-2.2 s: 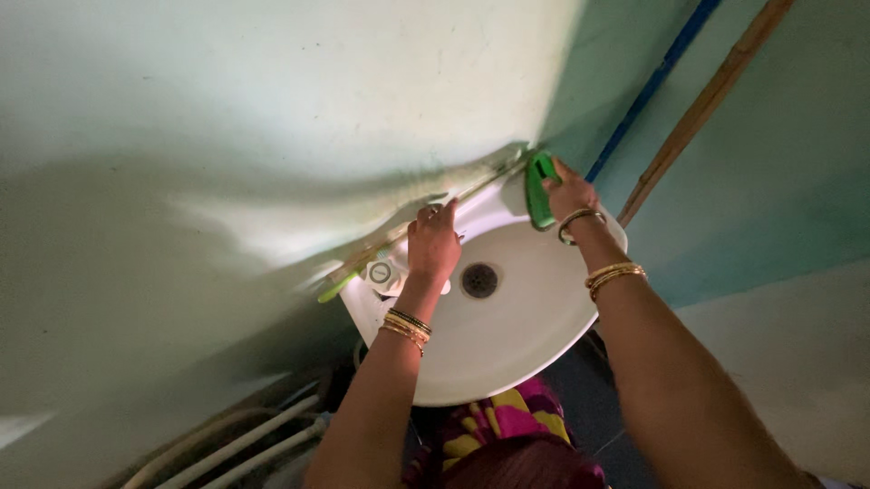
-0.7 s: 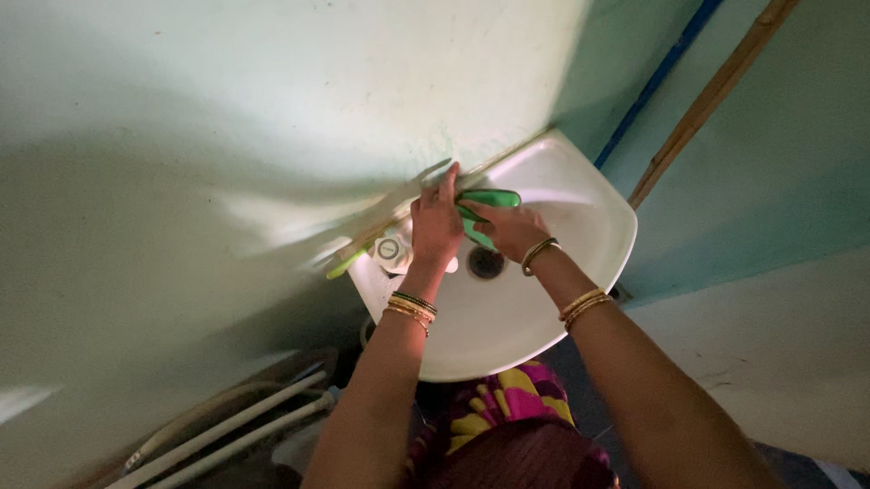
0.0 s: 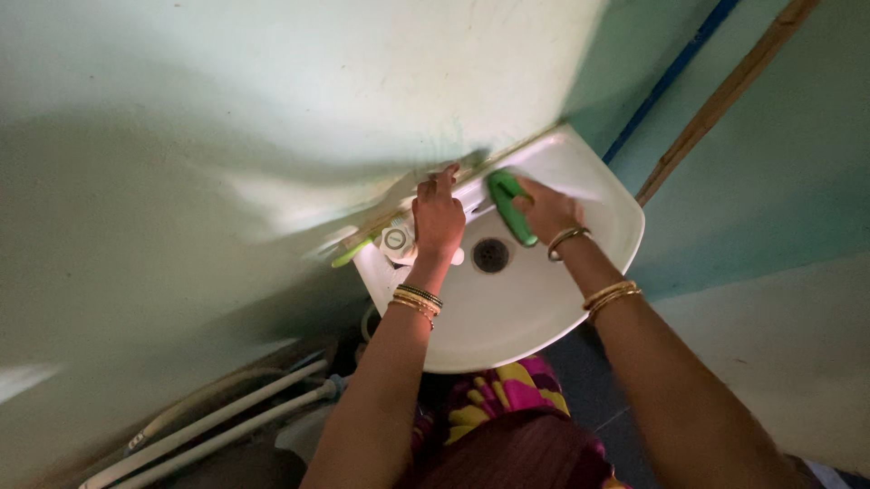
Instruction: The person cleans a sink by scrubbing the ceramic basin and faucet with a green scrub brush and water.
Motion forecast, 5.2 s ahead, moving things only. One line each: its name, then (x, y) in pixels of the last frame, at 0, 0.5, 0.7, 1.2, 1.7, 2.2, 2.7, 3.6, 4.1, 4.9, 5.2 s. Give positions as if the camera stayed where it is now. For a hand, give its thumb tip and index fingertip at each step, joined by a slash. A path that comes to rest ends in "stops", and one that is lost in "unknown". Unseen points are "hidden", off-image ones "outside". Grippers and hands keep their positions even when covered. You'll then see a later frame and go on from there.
green scrub brush: (510, 205) (575, 159) (600, 177) (622, 195) (639, 229) (568, 295) (550, 298) (573, 271) (543, 294) (425, 302) (404, 291)
left hand: (445, 201)/(452, 168) (451, 202)/(456, 170) (453, 199)/(460, 169) (454, 199)/(460, 174) (457, 206)/(466, 189) (458, 211)/(463, 195) (469, 225)/(470, 204) (472, 233)/(474, 213) (469, 228)/(473, 212) (364, 249)/(353, 234) (361, 246)/(355, 241)
right hand: (518, 201)/(518, 186) (572, 181)/(576, 165) (603, 173)/(611, 161) (617, 185)/(624, 179) (637, 224)/(625, 211) (547, 291)/(549, 277) (542, 298)/(526, 283) (578, 269)/(557, 257) (536, 291)/(520, 281) (418, 287)/(409, 265) (396, 272)/(391, 258)

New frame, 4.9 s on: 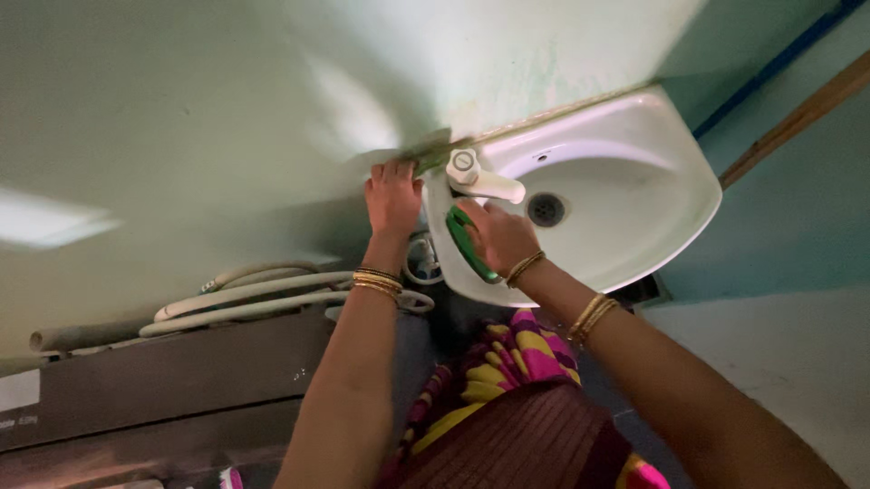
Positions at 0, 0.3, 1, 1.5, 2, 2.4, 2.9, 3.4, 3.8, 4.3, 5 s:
green scrub brush: (469, 243) (451, 229) (450, 227) (463, 255) (454, 231) (458, 232) (499, 206) (490, 203) (536, 154) (509, 172) (523, 170)
left hand: (419, 181)/(412, 163) (416, 178)/(412, 172) (417, 176)/(409, 159) (421, 166)/(417, 158) (461, 158)/(455, 145) (465, 165)/(462, 151) (461, 148)/(458, 150) (461, 151)/(454, 156) (462, 148)/(458, 152) (459, 147)/(466, 141) (454, 150)/(468, 148)
right hand: (466, 227)/(462, 203) (447, 208)/(446, 193) (447, 210)/(444, 190) (462, 251)/(455, 231) (451, 209)/(454, 196) (457, 215)/(463, 192) (495, 193)/(505, 178) (479, 179)/(491, 168) (534, 146)/(538, 129) (506, 178)/(504, 161) (517, 169)/(524, 156)

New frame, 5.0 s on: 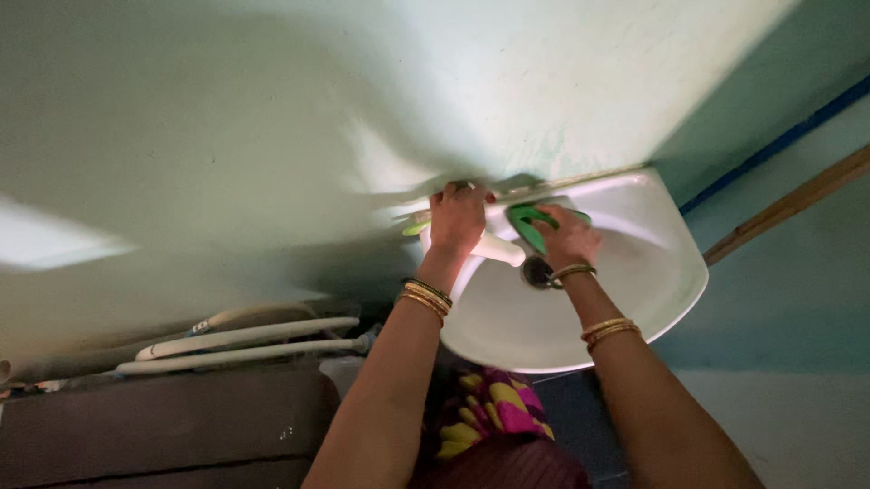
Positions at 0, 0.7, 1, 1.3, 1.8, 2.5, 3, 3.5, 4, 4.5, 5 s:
green scrub brush: (534, 227) (541, 226) (527, 237) (597, 219) (557, 233) (539, 245) (600, 242) (595, 237) (569, 256) (584, 263) (573, 271)
left hand: (475, 203)/(488, 202) (486, 200)/(498, 203) (486, 206)/(496, 205) (491, 205)/(500, 204) (498, 206)/(499, 205) (499, 203)/(493, 208) (497, 203)/(495, 204) (476, 213)/(472, 206) (495, 216)/(503, 208) (497, 204)/(501, 204) (502, 205)/(491, 207)
right hand: (530, 226)/(536, 214) (532, 236)/(535, 220) (529, 244)/(534, 228) (605, 214)/(620, 203) (560, 247)/(567, 215) (547, 252)/(557, 227) (589, 247)/(605, 241) (584, 248)/(600, 243) (572, 238)/(589, 227) (587, 257)/(591, 244) (570, 257)/(572, 247)

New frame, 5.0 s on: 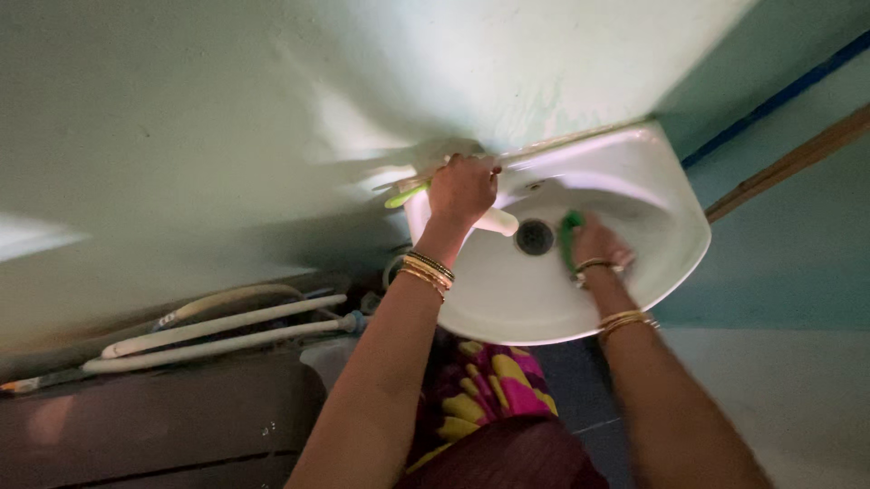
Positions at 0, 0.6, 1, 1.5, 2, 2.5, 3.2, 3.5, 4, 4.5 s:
green scrub brush: (571, 238) (566, 258) (585, 268) (575, 258) (507, 290) (618, 240) (626, 197) (653, 203) (603, 176) (583, 184)
left hand: (497, 172)/(486, 175) (495, 173)/(497, 172) (492, 172)/(495, 172) (496, 171)/(495, 170) (493, 169)/(495, 167) (493, 173)/(500, 171) (511, 164)/(509, 166) (526, 174)/(523, 174) (528, 176)/(521, 176) (524, 171)/(519, 167)
right hand: (568, 224)/(570, 213) (564, 239)/(567, 233) (575, 254)/(574, 248) (573, 237)/(573, 231) (499, 261)/(500, 248) (619, 226)/(625, 219) (632, 203)/(661, 172) (667, 197)/(692, 170) (611, 178)/(620, 170) (594, 180)/(601, 151)

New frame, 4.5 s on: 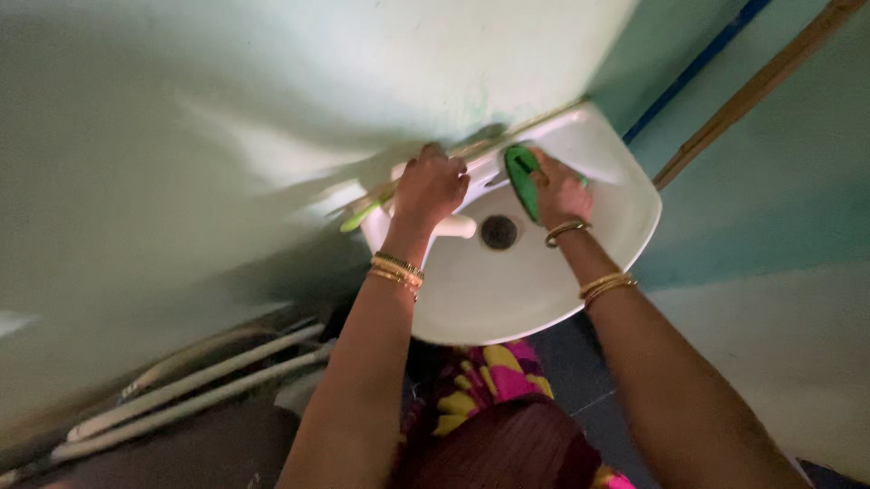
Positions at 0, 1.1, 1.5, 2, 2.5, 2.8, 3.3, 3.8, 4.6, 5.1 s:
green scrub brush: (525, 178) (485, 195) (557, 163) (499, 185) (512, 172) (527, 158) (594, 144) (570, 157) (590, 137) (579, 144)
right hand: (533, 172)/(535, 144) (493, 194)/(483, 170) (570, 147)/(574, 131) (507, 187)/(508, 155) (527, 166)/(531, 137) (539, 151)/(544, 127) (606, 128)/(621, 109) (581, 139)/(591, 122) (595, 120)/(606, 98) (591, 126)/(597, 108)

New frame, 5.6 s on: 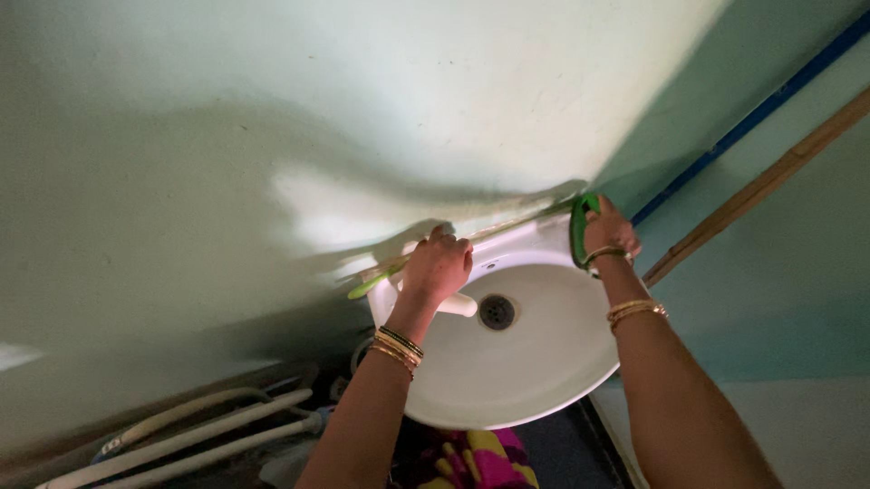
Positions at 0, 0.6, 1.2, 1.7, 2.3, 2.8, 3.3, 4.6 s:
green scrub brush: (583, 227) (558, 244) (546, 247) (528, 257) (533, 253) (547, 247) (547, 235) (596, 258)
left hand: (468, 251)/(462, 252) (465, 251)/(459, 253) (461, 250)/(459, 250) (461, 244)/(456, 246) (463, 242)/(458, 244) (450, 240)/(466, 227) (447, 243)/(466, 213) (452, 246)/(464, 235)
right hand: (593, 216)/(603, 198) (569, 231)/(570, 212) (554, 237)/(557, 219) (538, 249)/(543, 230) (540, 240)/(548, 223) (556, 234)/(566, 218) (554, 230)/(561, 211) (602, 249)/(612, 234)

